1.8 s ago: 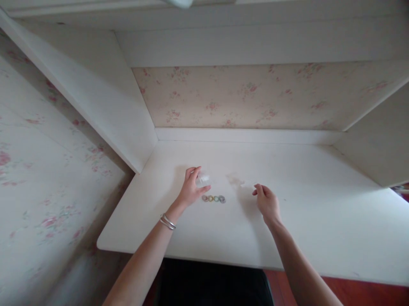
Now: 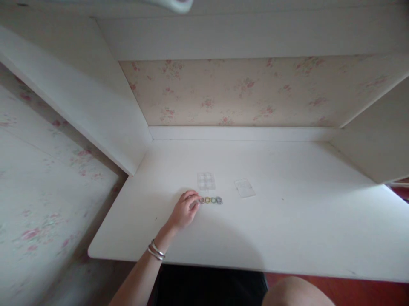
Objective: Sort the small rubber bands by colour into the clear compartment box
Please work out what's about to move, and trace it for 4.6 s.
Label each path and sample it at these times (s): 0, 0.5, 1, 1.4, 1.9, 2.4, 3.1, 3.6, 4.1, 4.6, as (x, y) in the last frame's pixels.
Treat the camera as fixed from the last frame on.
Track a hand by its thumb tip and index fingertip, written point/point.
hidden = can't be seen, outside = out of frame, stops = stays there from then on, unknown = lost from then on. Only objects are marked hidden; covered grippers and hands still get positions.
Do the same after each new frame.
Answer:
left hand: (198, 203)/(202, 198) (202, 205)/(204, 200) (202, 203)/(206, 202) (200, 201)/(204, 200) (201, 181)/(202, 180) (201, 177)/(203, 176) (190, 206)/(193, 205) (189, 204)/(192, 204) (190, 206)/(193, 205) (192, 208)/(196, 207)

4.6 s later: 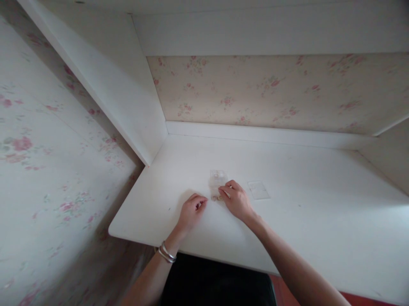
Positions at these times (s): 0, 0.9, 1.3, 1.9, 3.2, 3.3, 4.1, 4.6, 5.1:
pink rubber band: hidden hidden hidden hidden hidden hidden hidden (217, 190) (217, 172)
left hand: (206, 202)/(209, 202) (207, 204)/(211, 204) (212, 202)/(216, 200) (216, 200)/(218, 200) (212, 182)/(213, 181) (209, 189)/(210, 188) (203, 204)/(206, 203) (204, 205)/(208, 206) (204, 205)/(209, 205)
right hand: (222, 190)/(219, 191) (232, 183)/(228, 185) (244, 205)/(239, 205) (243, 204)/(238, 204) (243, 205)/(237, 206) (240, 206)/(234, 206) (216, 200)/(216, 204) (220, 191)/(217, 194) (219, 173)/(217, 176)

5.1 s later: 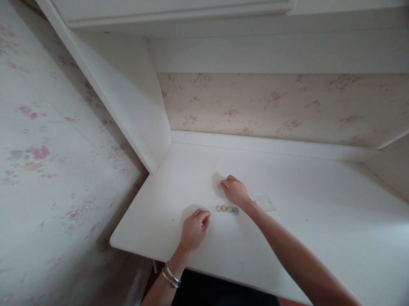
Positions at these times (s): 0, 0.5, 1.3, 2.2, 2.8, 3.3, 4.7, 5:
pink rubber band: hidden hidden (221, 209) (220, 183) hidden hidden hidden hidden
left hand: (209, 217)/(213, 217) (211, 219)/(215, 219) (219, 212)/(222, 214) (220, 183)/(221, 184) (208, 207)/(210, 207) (209, 216)/(212, 215) (208, 217)/(212, 218) (209, 219)/(213, 220)
right hand: (223, 183)/(221, 187) (241, 195)/(238, 196) (246, 205)/(242, 205) (247, 205)/(243, 205) (239, 211)/(234, 211) (221, 213)/(221, 218) (232, 191)/(231, 192) (235, 197)/(232, 198)

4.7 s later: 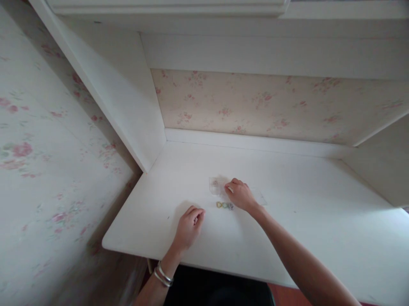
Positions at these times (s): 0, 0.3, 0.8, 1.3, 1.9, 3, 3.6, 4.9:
yellow rubber band: hidden hidden hidden (220, 204) (227, 190) hidden hidden hidden
left hand: (204, 213)/(207, 214) (205, 215)/(209, 216) (207, 216)/(210, 217) (206, 216)/(209, 217) (206, 216)/(209, 217) (222, 209)/(222, 206) (222, 205)/(223, 205) (213, 208)/(215, 206)
right hand: (227, 187)/(225, 188) (230, 193)/(227, 194) (234, 194)/(230, 195) (221, 205)/(222, 209) (229, 191)/(227, 193) (244, 206)/(240, 207) (244, 208)/(239, 209) (225, 214)/(222, 209)

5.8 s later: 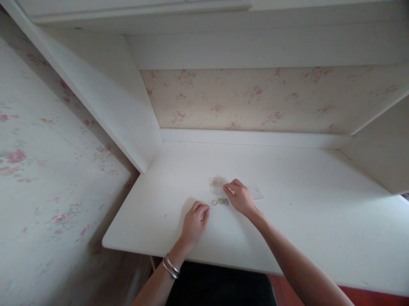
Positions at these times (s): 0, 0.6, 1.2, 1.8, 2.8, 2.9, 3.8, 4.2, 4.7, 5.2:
yellow rubber band: hidden hidden (217, 202) (219, 186) hidden hidden hidden hidden hidden hidden
yellow rubber band: hidden hidden hidden (216, 203) (216, 203) (214, 205) (224, 179) hidden hidden hidden
left hand: (208, 211)/(211, 211) (209, 213)/(213, 213) (217, 205)/(219, 206) (219, 188)/(220, 190) (205, 201)/(206, 202) (205, 201)/(206, 202) (205, 204)/(207, 205) (208, 207)/(211, 209) (222, 206)/(224, 205) (220, 203)/(222, 204)
right hand: (226, 187)/(223, 188) (232, 183)/(229, 184) (237, 200)/(233, 202) (238, 201)/(233, 202) (221, 209)/(219, 207) (217, 209)/(215, 209) (225, 180)/(224, 181) (231, 188)/(228, 188) (236, 197)/(232, 198) (236, 198)/(232, 199)

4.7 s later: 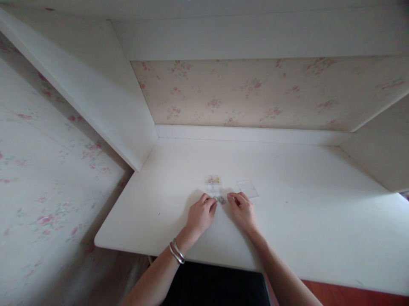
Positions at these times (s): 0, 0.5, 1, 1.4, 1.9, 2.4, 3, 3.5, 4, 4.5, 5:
green rubber band: hidden (216, 200) (210, 191) (211, 187) hidden hidden hidden hidden hidden hidden hidden
green rubber band: hidden hidden hidden hidden hidden hidden (212, 200) (214, 201) (212, 191) hidden hidden
left hand: (216, 205)/(218, 204) (215, 202)/(217, 203) (211, 191)/(212, 191) (205, 187)/(207, 188) (199, 206)/(202, 207) (201, 208)/(204, 209) (205, 208)/(208, 210) (214, 204)/(215, 206) (211, 192)/(213, 194) (208, 197)/(210, 198) (210, 208)/(213, 210)
right hand: (230, 196)/(227, 197) (231, 198)/(227, 198) (230, 198)/(226, 198) (231, 198)/(227, 198) (216, 202)/(216, 205) (217, 195)/(215, 196) (227, 190)/(224, 191) (227, 204)/(224, 201) (226, 203)/(222, 201) (228, 201)/(225, 202) (229, 197)/(226, 198)

